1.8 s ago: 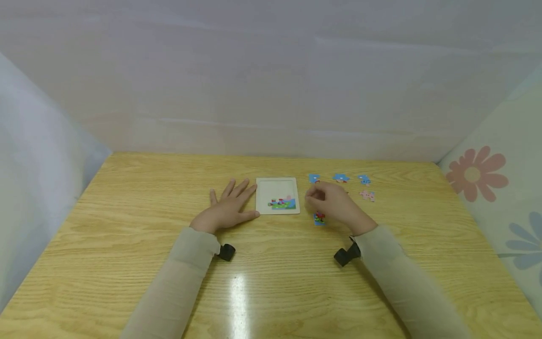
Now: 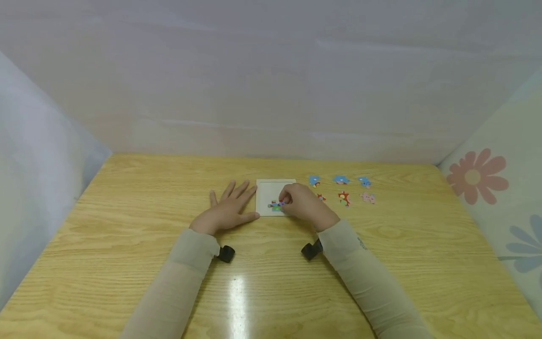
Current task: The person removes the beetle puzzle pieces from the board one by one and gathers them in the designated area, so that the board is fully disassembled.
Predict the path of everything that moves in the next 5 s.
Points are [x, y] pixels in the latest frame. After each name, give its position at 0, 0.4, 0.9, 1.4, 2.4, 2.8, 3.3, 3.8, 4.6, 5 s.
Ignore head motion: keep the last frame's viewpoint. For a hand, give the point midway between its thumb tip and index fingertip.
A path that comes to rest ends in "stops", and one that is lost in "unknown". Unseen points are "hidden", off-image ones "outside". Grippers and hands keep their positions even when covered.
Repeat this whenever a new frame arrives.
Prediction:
green puzzle piece with small flowers: [276, 205] [276, 206] [276, 206] [278, 205] [290, 193] [301, 191] [320, 198] [334, 208] [349, 217] [350, 218]
right hand: [273, 205] [274, 204] [276, 203] [274, 200] [288, 188] [299, 185] [318, 193] [332, 202] [347, 210] [348, 212]

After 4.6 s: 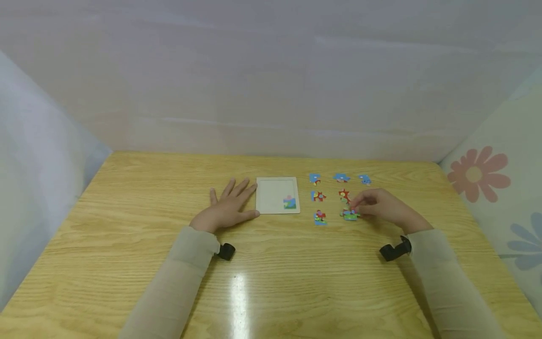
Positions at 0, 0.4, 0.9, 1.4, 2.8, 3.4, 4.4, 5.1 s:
right hand: [347, 208] [348, 210] [347, 210] [334, 202] [289, 202] [286, 204] [287, 203] [287, 197]

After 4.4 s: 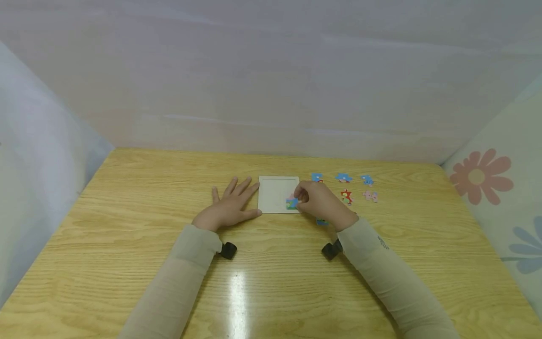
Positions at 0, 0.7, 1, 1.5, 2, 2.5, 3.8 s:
pink, blue and green corner puzzle piece: [291, 202] [290, 202] [297, 200] [310, 204] [334, 203] [358, 203] [377, 215]
right hand: [289, 203] [289, 197] [293, 194] [307, 198] [331, 198] [354, 198] [373, 209]

